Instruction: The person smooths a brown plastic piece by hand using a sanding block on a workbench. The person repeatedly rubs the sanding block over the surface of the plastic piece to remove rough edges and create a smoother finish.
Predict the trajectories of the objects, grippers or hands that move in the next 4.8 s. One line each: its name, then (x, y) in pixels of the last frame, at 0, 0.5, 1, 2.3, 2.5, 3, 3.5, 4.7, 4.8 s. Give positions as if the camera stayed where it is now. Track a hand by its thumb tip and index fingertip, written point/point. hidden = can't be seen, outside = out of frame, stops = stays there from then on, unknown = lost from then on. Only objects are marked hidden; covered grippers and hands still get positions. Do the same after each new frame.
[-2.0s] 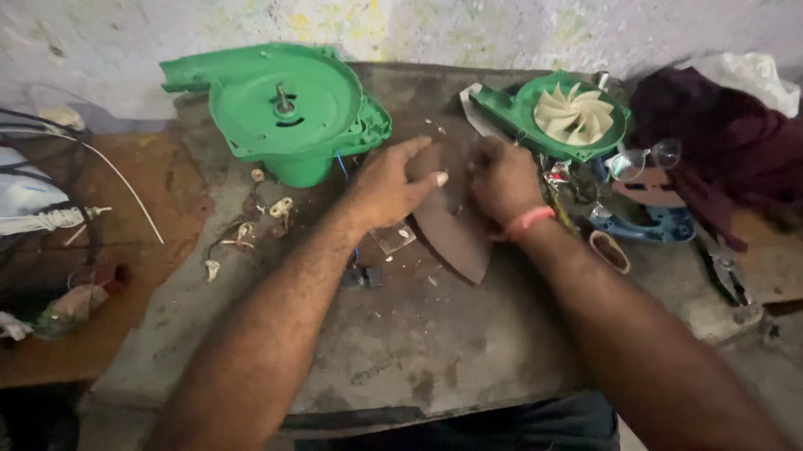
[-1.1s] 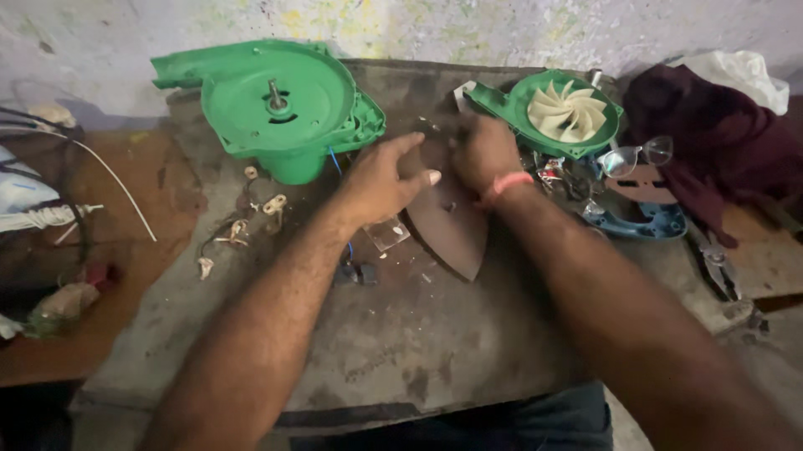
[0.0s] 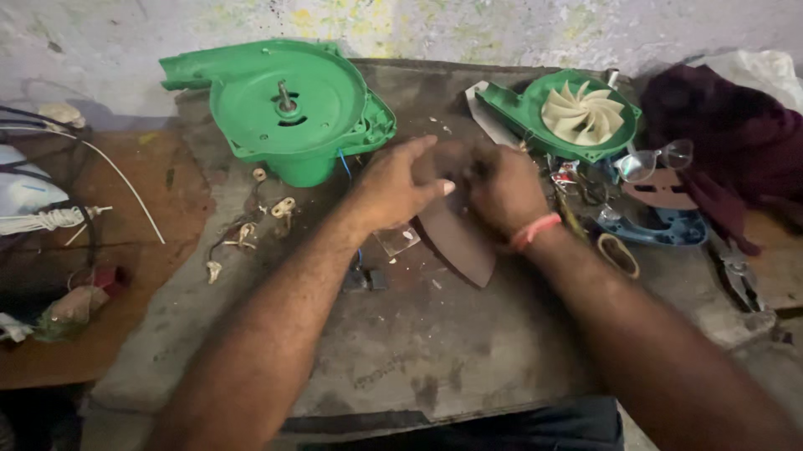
small dark sanding piece: (474, 169) (477, 168) (477, 185) hidden hidden hidden hidden (483, 208) (486, 220)
left hand: (445, 187)/(425, 136) (444, 188)/(424, 136) (443, 190)/(424, 135) (441, 198)/(426, 134) (443, 199)/(425, 136) (441, 202)/(426, 138) (442, 206)/(428, 141) stops
right hand: (464, 171)/(461, 154) (469, 172)/(473, 163) (469, 183)/(473, 178) (452, 146)/(458, 136) (472, 201)/(467, 185) (466, 178)/(463, 169) (464, 165)/(463, 157) (474, 213)/(470, 202) (479, 223)/(474, 209)

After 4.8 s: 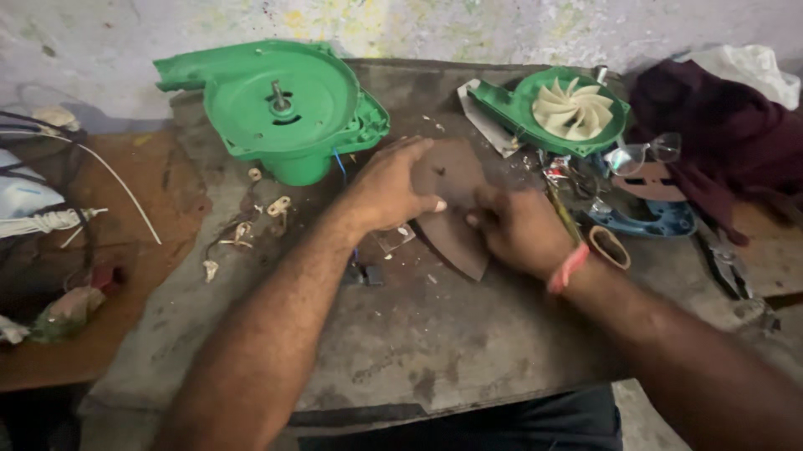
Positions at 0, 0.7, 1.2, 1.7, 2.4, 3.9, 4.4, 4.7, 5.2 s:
small dark sanding piece: (483, 214) hidden hidden hidden hidden (482, 215) (486, 219) (507, 217) (543, 212)
left hand: (438, 206)/(425, 140) (438, 208)/(425, 138) (435, 208)/(421, 139) (439, 211)/(423, 138) (441, 211)/(426, 136) (439, 209)/(421, 135) (440, 211)/(426, 134) (441, 210)/(422, 131) (469, 207)/(402, 131)
right hand: (477, 217)/(471, 203) (457, 154)/(458, 141) (466, 179)/(468, 172) (467, 194)/(468, 186) (457, 148)/(458, 136) (478, 218)/(476, 205) (475, 222)/(472, 206) (452, 142)/(450, 125) (528, 212)/(543, 214)

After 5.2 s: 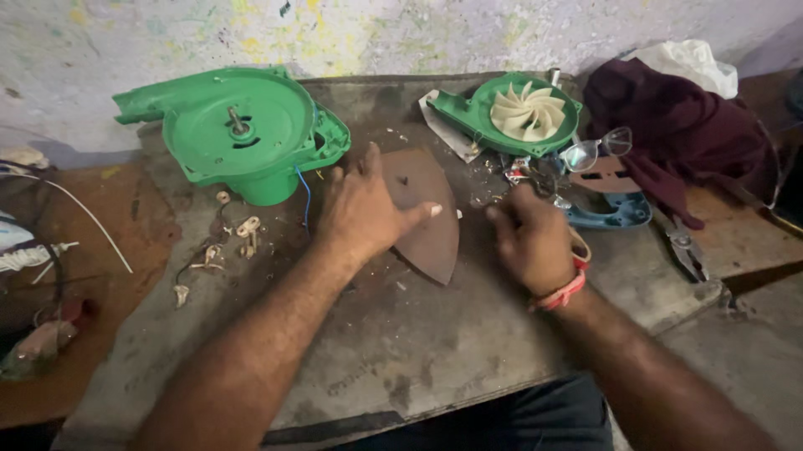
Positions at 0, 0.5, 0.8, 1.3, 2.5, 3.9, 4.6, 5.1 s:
brown iron-shaped plate: (422, 213) (417, 208) (420, 207) (359, 149) (428, 203) (421, 195) (415, 197) (412, 198)
small dark sanding piece: (506, 210) (497, 199) (499, 200) (499, 199) (518, 195) hidden (466, 175) hidden
left hand: (434, 212)/(364, 143) (440, 213)/(375, 166) (428, 202)/(378, 151) (346, 146)/(359, 142) (419, 206)/(437, 124) (411, 234)/(409, 145) (406, 234)/(401, 151) (405, 234)/(399, 151)
right hand: (491, 212)/(506, 213) (485, 204)/(501, 203) (485, 204)/(503, 204) (487, 205)/(505, 202) (501, 192)/(526, 197) (469, 198)/(475, 189) (462, 183)/(459, 166) (457, 183)/(458, 172)

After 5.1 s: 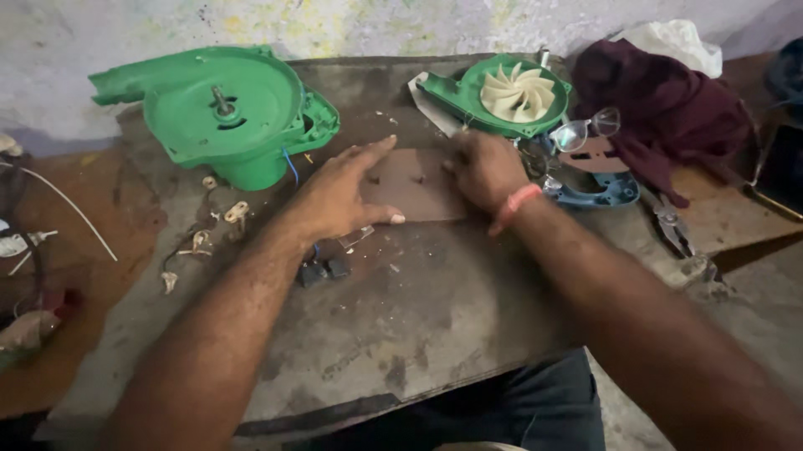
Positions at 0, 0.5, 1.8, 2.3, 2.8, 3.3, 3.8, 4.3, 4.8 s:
right hand: (450, 169)/(450, 159) (457, 171)/(461, 167) (460, 170)/(466, 160) (460, 171)/(462, 162) (461, 167)/(469, 161) (457, 163)/(464, 153) (461, 157)/(463, 154) (457, 160)/(465, 158) (458, 156)/(469, 148)

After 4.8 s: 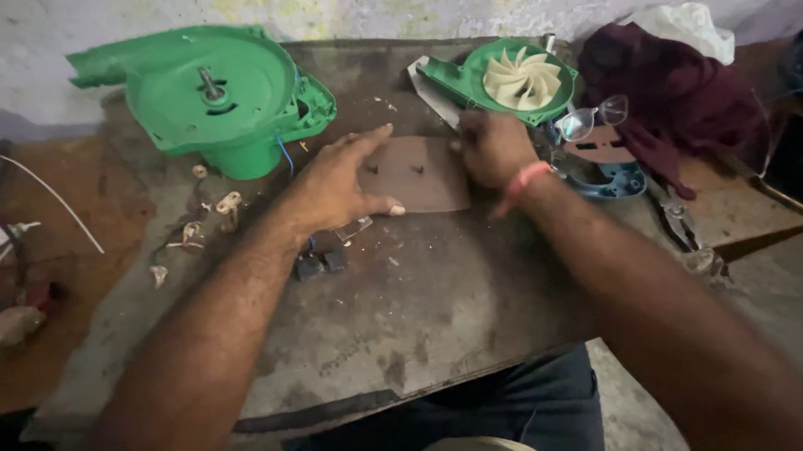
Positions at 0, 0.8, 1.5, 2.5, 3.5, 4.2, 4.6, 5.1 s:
small dark sanding piece: hidden hidden hidden hidden (385, 151) (345, 148) hidden hidden
scissors with red-wrapped handle: hidden (525, 184) (525, 184) (525, 184) (525, 184) (523, 179) (533, 185) (514, 228)
left hand: (396, 215)/(385, 129) (396, 215)/(383, 129) (394, 216)/(380, 133) (392, 214)/(378, 130) (397, 176)/(387, 127) (347, 154)/(347, 133) (367, 157)/(352, 124) (404, 221)/(383, 133)
right hand: (454, 145)/(465, 137) (464, 191)/(469, 183) (452, 143)/(457, 135) (450, 141)/(458, 133) (406, 148)/(405, 137) (509, 190)/(518, 179) (525, 173)/(525, 159) (499, 236)/(491, 224)

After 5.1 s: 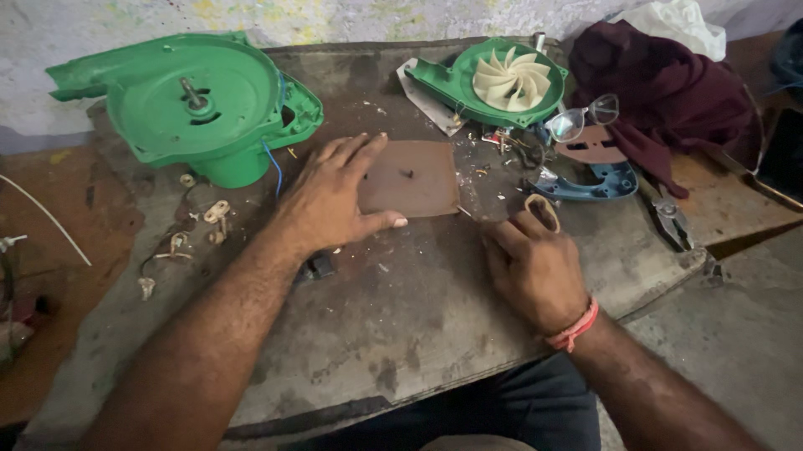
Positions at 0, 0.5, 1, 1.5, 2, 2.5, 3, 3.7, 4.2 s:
brown iron-shaped plate: (393, 179) (393, 181) (390, 182) (387, 180) (388, 183) (381, 181) (377, 180) stops
scissors with red-wrapped handle: (508, 232) (503, 230) (505, 235) (501, 236) (497, 221) (486, 209) (485, 210) (485, 210) (476, 200)
left hand: (398, 224)/(376, 135) (396, 226)/(376, 138) (394, 223)/(375, 138) (391, 223)/(371, 138) (401, 228)/(375, 123) (403, 229)/(362, 132) (404, 224)/(359, 127) stops
right hand: (493, 239)/(485, 227) (485, 242)/(480, 229) (484, 243)/(480, 232) (488, 253)/(484, 240) (491, 224)/(489, 211) (467, 211)/(459, 195) (463, 210)/(455, 196) (462, 203)/(455, 188) (458, 197)/(449, 187)

